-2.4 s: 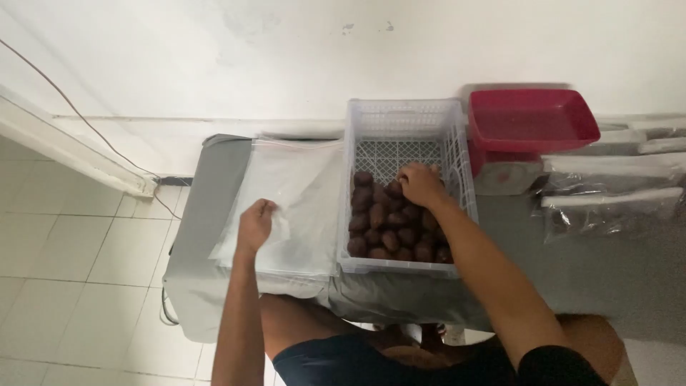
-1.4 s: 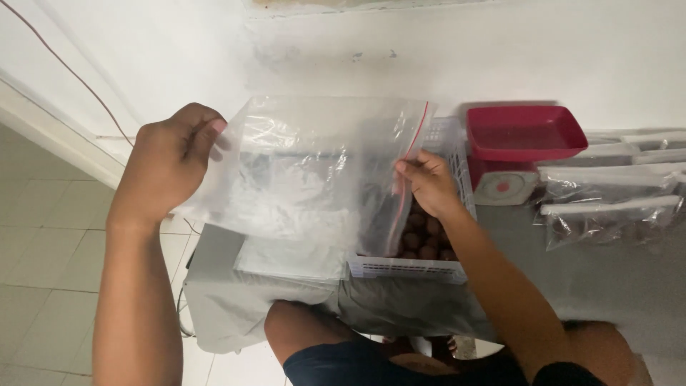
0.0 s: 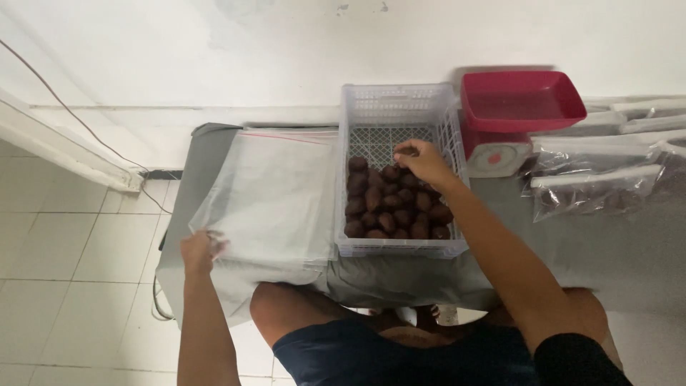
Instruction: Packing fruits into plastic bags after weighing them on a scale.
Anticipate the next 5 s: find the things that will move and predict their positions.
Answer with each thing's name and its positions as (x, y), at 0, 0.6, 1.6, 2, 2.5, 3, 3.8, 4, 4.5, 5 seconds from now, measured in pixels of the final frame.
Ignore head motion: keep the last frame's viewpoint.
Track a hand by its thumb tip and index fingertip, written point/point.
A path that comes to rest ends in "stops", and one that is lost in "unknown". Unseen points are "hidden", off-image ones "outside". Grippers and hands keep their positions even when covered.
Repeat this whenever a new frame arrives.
brown oval fruit: (373, 198) (376, 198) (491, 107) (493, 103) (494, 97) stops
brown oval fruit: hidden (408, 156) (408, 156) (408, 156) (408, 156) (403, 151) (407, 142) (408, 142) (405, 145) (403, 146)
left hand: (206, 231)/(206, 233) (308, 161)/(298, 143) (354, 170)/(341, 140) (353, 171)/(340, 140) (350, 167)/(341, 141) (371, 163)/(369, 153) (380, 163)/(376, 160) stops
right hand: (394, 157)/(394, 149) (368, 218)/(373, 185) (504, 98)/(505, 103) (468, 73)/(472, 73) (396, 160)/(396, 158) (390, 177)/(388, 159) (384, 167)/(392, 140) stops

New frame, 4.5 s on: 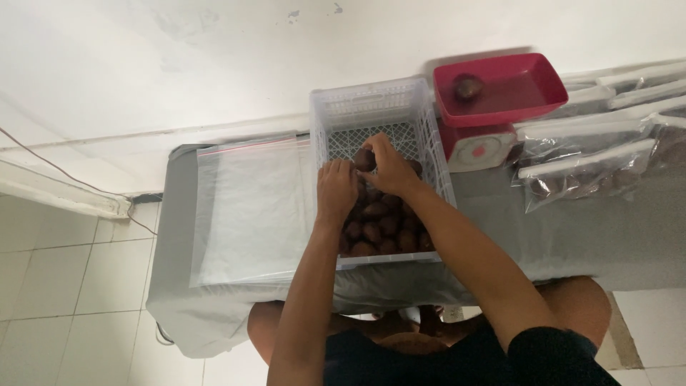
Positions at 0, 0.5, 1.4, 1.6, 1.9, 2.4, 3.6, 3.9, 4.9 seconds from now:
brown oval fruit: (364, 160) (364, 161) (359, 163) (360, 165) (378, 128) (501, 86) (492, 97) stops
brown oval fruit: hidden hidden hidden hidden (387, 169) (387, 169) (390, 172) (387, 169) (531, 79)
left hand: (353, 172)/(351, 171) (352, 172)/(350, 172) (351, 171)/(349, 173) (352, 173)/(350, 174) (353, 176)/(349, 178) (354, 176)/(350, 177) (347, 187)/(343, 183) stops
right hand: (357, 172)/(363, 147) (357, 175)/(364, 149) (354, 175)/(362, 149) (356, 173)/(360, 150) (382, 133)/(383, 111) (497, 100)/(498, 80) (382, 180)/(384, 172) (380, 176)/(382, 167) (531, 84)/(531, 68)

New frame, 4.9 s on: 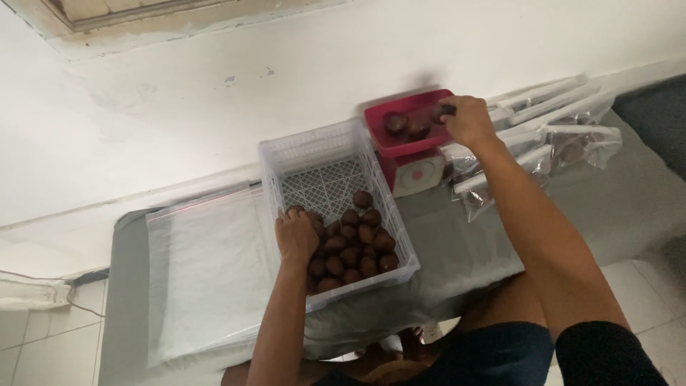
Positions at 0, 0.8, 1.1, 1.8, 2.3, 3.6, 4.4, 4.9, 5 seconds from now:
brown oval fruit: (443, 112) (435, 128) stops
brown oval fruit: (349, 218) (349, 218) (349, 218) (340, 210) (335, 210) (418, 104) (418, 113) stops
brown oval fruit: (315, 220) (315, 220) (315, 220) (315, 220) hidden (322, 217) (320, 213) (325, 207) (334, 202)
left hand: (307, 228)/(302, 224) (308, 230)/(303, 222) (317, 243)/(315, 221) (327, 240)/(309, 220) (317, 217)/(309, 205) (329, 224)/(318, 209) (326, 210)/(313, 210) (318, 204)/(317, 211) (318, 206)/(317, 214)
right hand: (444, 116)/(441, 103) (376, 129)/(374, 126) (337, 206)/(341, 198) (334, 218)/(338, 206) (328, 219)/(329, 210) (411, 111)/(417, 91) (332, 214)/(318, 194) (323, 216)/(318, 197) (329, 212)/(326, 191)

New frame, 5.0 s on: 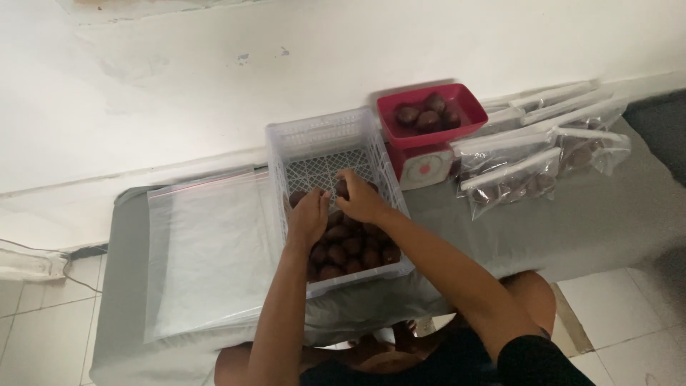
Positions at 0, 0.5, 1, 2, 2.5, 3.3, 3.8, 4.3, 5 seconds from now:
brown oval fruit: (343, 188) (354, 167) (416, 117) (410, 125) stops
left hand: (327, 191)/(325, 199) (318, 204)/(321, 192) (330, 204)/(323, 208) (318, 203)/(321, 194) (319, 204)/(323, 194) (321, 204)/(323, 194) (330, 205)/(324, 215) (317, 216)/(323, 204) (266, 251)/(242, 248)
right hand: (338, 198)/(336, 176) (346, 173)/(347, 151) (415, 121)/(410, 105) (437, 107)/(432, 104) (434, 117)/(426, 118) (435, 114)/(426, 112) (378, 117)/(382, 123) (343, 201)/(347, 205) (338, 203)/(339, 203)

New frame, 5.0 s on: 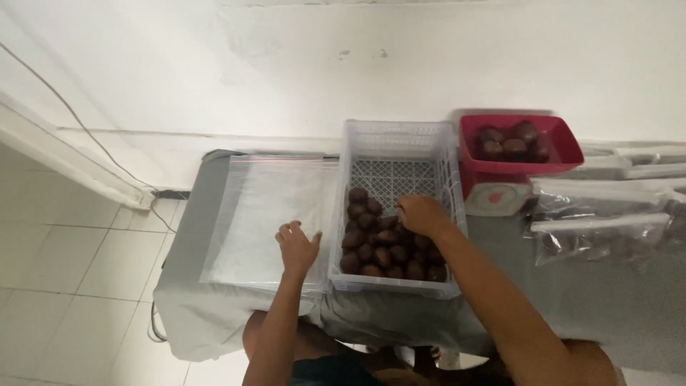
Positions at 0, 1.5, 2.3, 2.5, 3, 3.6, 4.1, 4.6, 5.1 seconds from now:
clear zip bag with red stripe: (268, 222) (349, 186) (406, 204) (386, 206) (391, 203) (414, 201) (431, 201) (439, 216) (447, 211)
left hand: (319, 234)/(299, 226) (301, 115)/(324, 120) (445, 235)/(433, 217) (426, 232)/(424, 223) (409, 220)/(416, 208) (360, 228)/(356, 221) (370, 207)/(364, 205) (365, 207)/(364, 215) (375, 214)/(372, 211)
right hand: (399, 207)/(399, 208) (424, 267)/(413, 206) (455, 199)/(456, 212) (466, 202)/(451, 216) (483, 207)/(477, 199) (516, 211)/(513, 206) (515, 213)/(517, 206) (514, 209)/(515, 225) (514, 232)/(521, 211)

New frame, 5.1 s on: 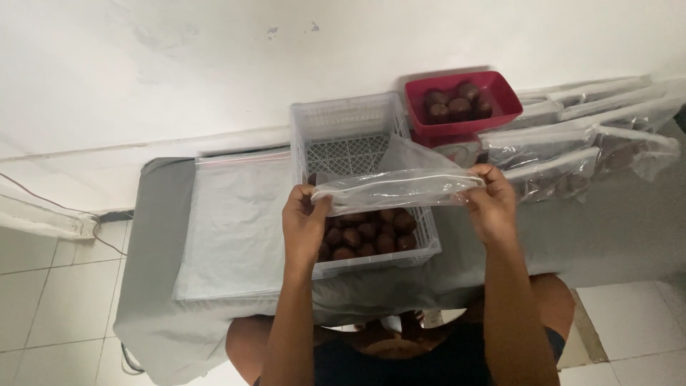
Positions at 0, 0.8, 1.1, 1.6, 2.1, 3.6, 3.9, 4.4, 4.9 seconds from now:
left hand: (327, 201)/(324, 198) (320, 193)/(319, 195) (327, 199)/(328, 212) (330, 201)/(328, 199) (308, 192)/(302, 182) (320, 193)/(312, 183) (318, 192)/(307, 178) (323, 193)/(325, 191) (322, 195)/(325, 198)
right hand: (464, 192)/(468, 171) (476, 183)/(481, 170) (466, 184)/(457, 187) (475, 200)/(472, 181) (467, 178)/(480, 167) (468, 200)/(467, 173) (482, 184)/(481, 170) (461, 189)/(465, 177) (452, 183)/(451, 191)

